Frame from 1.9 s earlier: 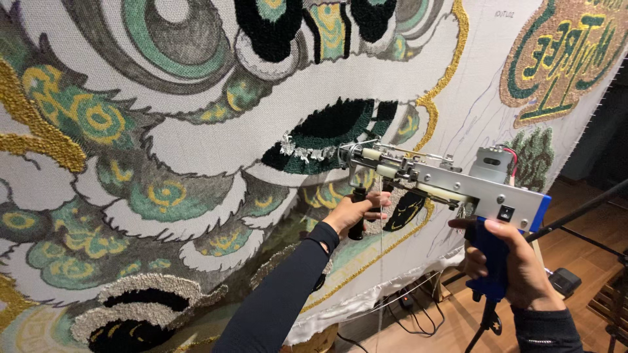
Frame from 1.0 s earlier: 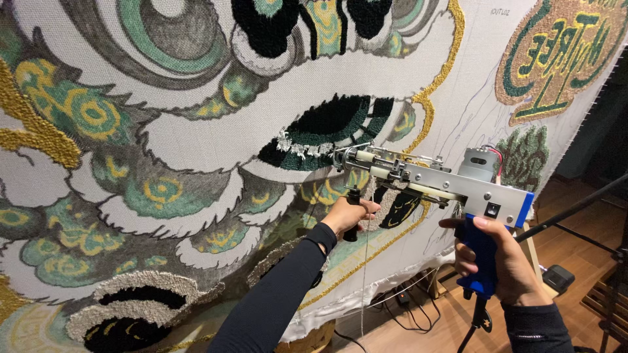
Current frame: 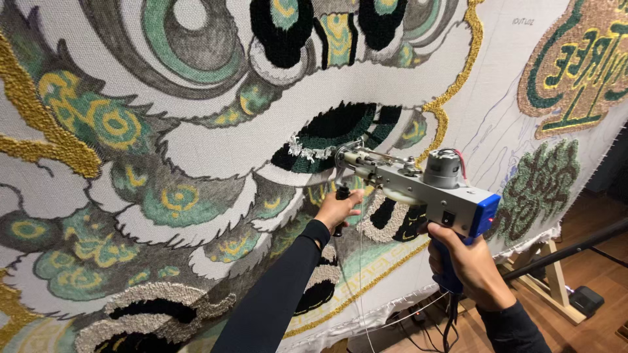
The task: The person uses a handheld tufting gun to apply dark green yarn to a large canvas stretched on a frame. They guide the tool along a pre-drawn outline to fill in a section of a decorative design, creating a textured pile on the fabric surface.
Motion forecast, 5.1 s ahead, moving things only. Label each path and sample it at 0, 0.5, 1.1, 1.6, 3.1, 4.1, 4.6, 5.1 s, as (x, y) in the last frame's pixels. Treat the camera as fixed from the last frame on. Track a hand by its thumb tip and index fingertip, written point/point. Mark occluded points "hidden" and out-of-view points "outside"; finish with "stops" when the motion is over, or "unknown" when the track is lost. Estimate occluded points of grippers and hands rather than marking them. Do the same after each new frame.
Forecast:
silver and blue tufting gun: (427, 194) (429, 191) (428, 194) (465, 197) (463, 199) (468, 204) stops
left hand: (360, 193)/(360, 194) (362, 186)/(358, 193) (364, 187)/(360, 193) (383, 202)/(384, 201) (385, 213)/(382, 218) (391, 218)/(383, 224) (392, 215)/(384, 218) (392, 216)/(387, 217)
right hand: (433, 228)/(428, 236) (434, 224)/(427, 234) (433, 230)/(432, 241) (488, 234)/(478, 255) (488, 237)/(455, 240) (500, 238)/(462, 238) stops

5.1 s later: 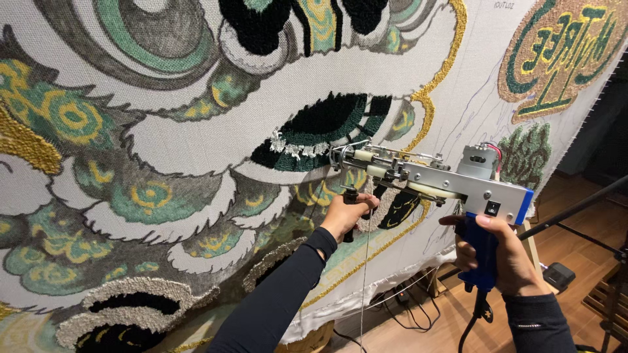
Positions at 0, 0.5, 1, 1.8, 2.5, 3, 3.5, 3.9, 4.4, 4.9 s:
silver and blue tufting gun: (451, 184) (429, 173) (404, 177) (405, 176) (440, 175) (465, 185) (451, 184) (438, 178) (409, 172) (404, 177)
left hand: (377, 201)/(372, 202) (358, 187)/(353, 187) (327, 182)/(321, 189) (327, 177)/(323, 181) (365, 181)/(367, 173) (378, 196)/(379, 200) (366, 195)/(371, 197) (363, 189)/(363, 192) (346, 176)/(349, 177) (343, 173)/(344, 179)
right hand: (482, 218)/(445, 221) (441, 209)/(434, 218) (414, 211)/(416, 220) (413, 212)/(414, 218) (462, 211)/(435, 211) (499, 223)/(455, 219) (479, 220)/(441, 219) (459, 208)/(452, 231) (420, 205)/(423, 213) (416, 209)/(419, 219)

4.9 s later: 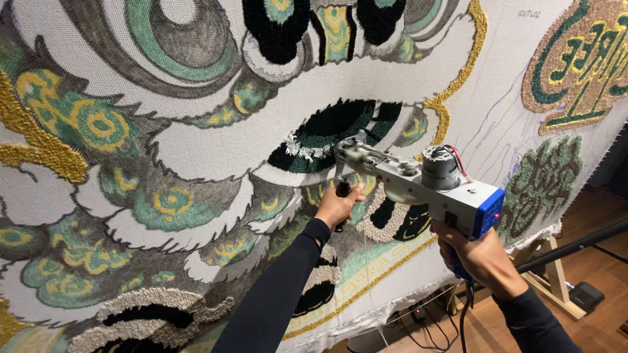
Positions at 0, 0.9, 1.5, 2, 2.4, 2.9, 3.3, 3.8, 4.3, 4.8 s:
silver and blue tufting gun: (426, 193) (471, 199) (514, 219) (491, 204) (480, 195) (465, 186) (425, 185) (426, 187) stops
left hand: (362, 186)/(362, 192) (381, 205)/(387, 200) (418, 219)/(413, 218) (401, 214)/(400, 219) (390, 219)/(388, 222) (388, 206)/(386, 210) (369, 188)/(364, 192) (369, 184)/(367, 185) (369, 184)/(364, 181) (371, 185)/(366, 179)
right hand: (439, 228)/(442, 239) (495, 235)/(475, 248) (550, 262)/(509, 258) (521, 241)/(479, 238) (513, 232)/(474, 232) (493, 219)/(472, 226) (450, 221)/(454, 226) (449, 221)/(456, 236) (445, 225)/(448, 232) (448, 223)/(440, 225)

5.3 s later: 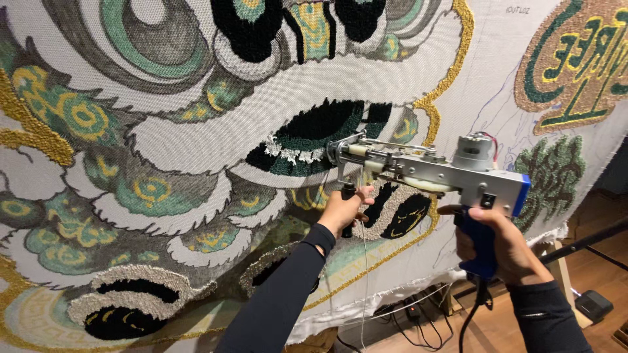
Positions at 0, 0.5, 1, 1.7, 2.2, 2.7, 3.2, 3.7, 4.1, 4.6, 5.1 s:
silver and blue tufting gun: (451, 179) (479, 194) (458, 190) (420, 181) (409, 179) (406, 181) (408, 180) (424, 180) (456, 184) (479, 192) (479, 201)
left hand: (367, 188)/(371, 189) (384, 201)/(387, 203) (370, 204)/(373, 207) (360, 188)/(355, 188) (344, 179)/(342, 185) (344, 176)/(340, 182) (344, 177)/(342, 181) (357, 180)/(353, 174) (375, 191)/(371, 187) (386, 193)/(393, 197) (382, 204)/(382, 208)
right hand: (474, 209)/(466, 224) (511, 232)/(464, 227) (487, 225)/(450, 223) (437, 218)/(424, 210) (422, 213)/(417, 216) (420, 216)/(416, 219) (419, 215)/(420, 225) (435, 216)/(431, 225) (481, 221)/(445, 220) (512, 233)/(464, 229) (512, 240)/(462, 234)

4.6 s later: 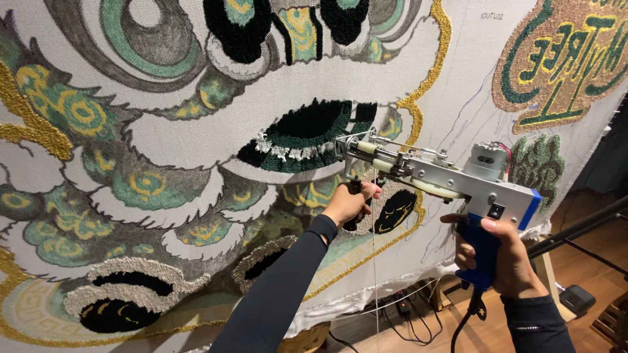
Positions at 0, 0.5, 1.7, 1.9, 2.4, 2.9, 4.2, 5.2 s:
silver and blue tufting gun: (458, 184) (459, 193) (428, 182) (412, 178) (389, 173) (389, 174) (415, 175) (439, 178)
left hand: (373, 188)/(380, 192) (370, 198)/(371, 202) (362, 192)/(361, 196) (351, 187)/(347, 191) (321, 181)/(314, 182) (321, 178)/(312, 180) (349, 179)/(342, 170) (363, 190)/(367, 191)
right hand: (486, 220)/(445, 219) (486, 227)/(443, 224) (448, 214)/(421, 217) (426, 209)/(428, 220) (396, 205)/(393, 206) (396, 207)/(398, 212) (427, 205)/(424, 220) (466, 210)/(431, 212)

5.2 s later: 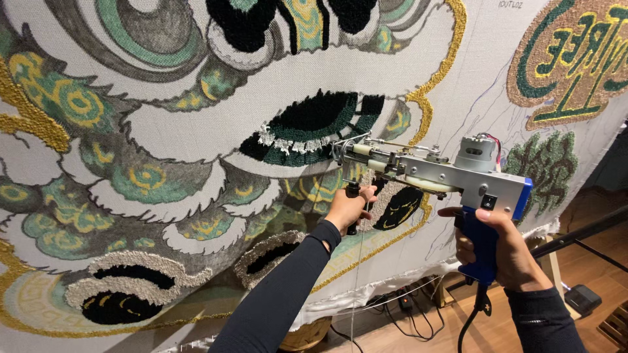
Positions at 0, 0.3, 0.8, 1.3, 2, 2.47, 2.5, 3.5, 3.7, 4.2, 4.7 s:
silver and blue tufting gun: (451, 177) (446, 175) (411, 170) (407, 174) (407, 177) (412, 175) (414, 175) (462, 178) (456, 178) (435, 173) (406, 174)
left hand: (370, 189)/(374, 189) (368, 187)/(370, 188) (352, 177)/(351, 180) (348, 171)/(351, 166) (347, 167)/(351, 163) (354, 170)/(352, 160) (355, 171)/(352, 160) (383, 192)/(384, 191) (379, 194)/(378, 192) (366, 184)/(366, 183) (351, 175)/(352, 172)
right hand: (480, 213)/(442, 213) (472, 207)/(436, 210) (421, 203)/(413, 204) (415, 207)/(414, 213) (413, 207)/(417, 217) (420, 208)/(412, 210) (422, 209)/(412, 209) (493, 214)/(455, 216) (484, 213)/(449, 215) (454, 205)/(427, 211) (416, 205)/(415, 213)

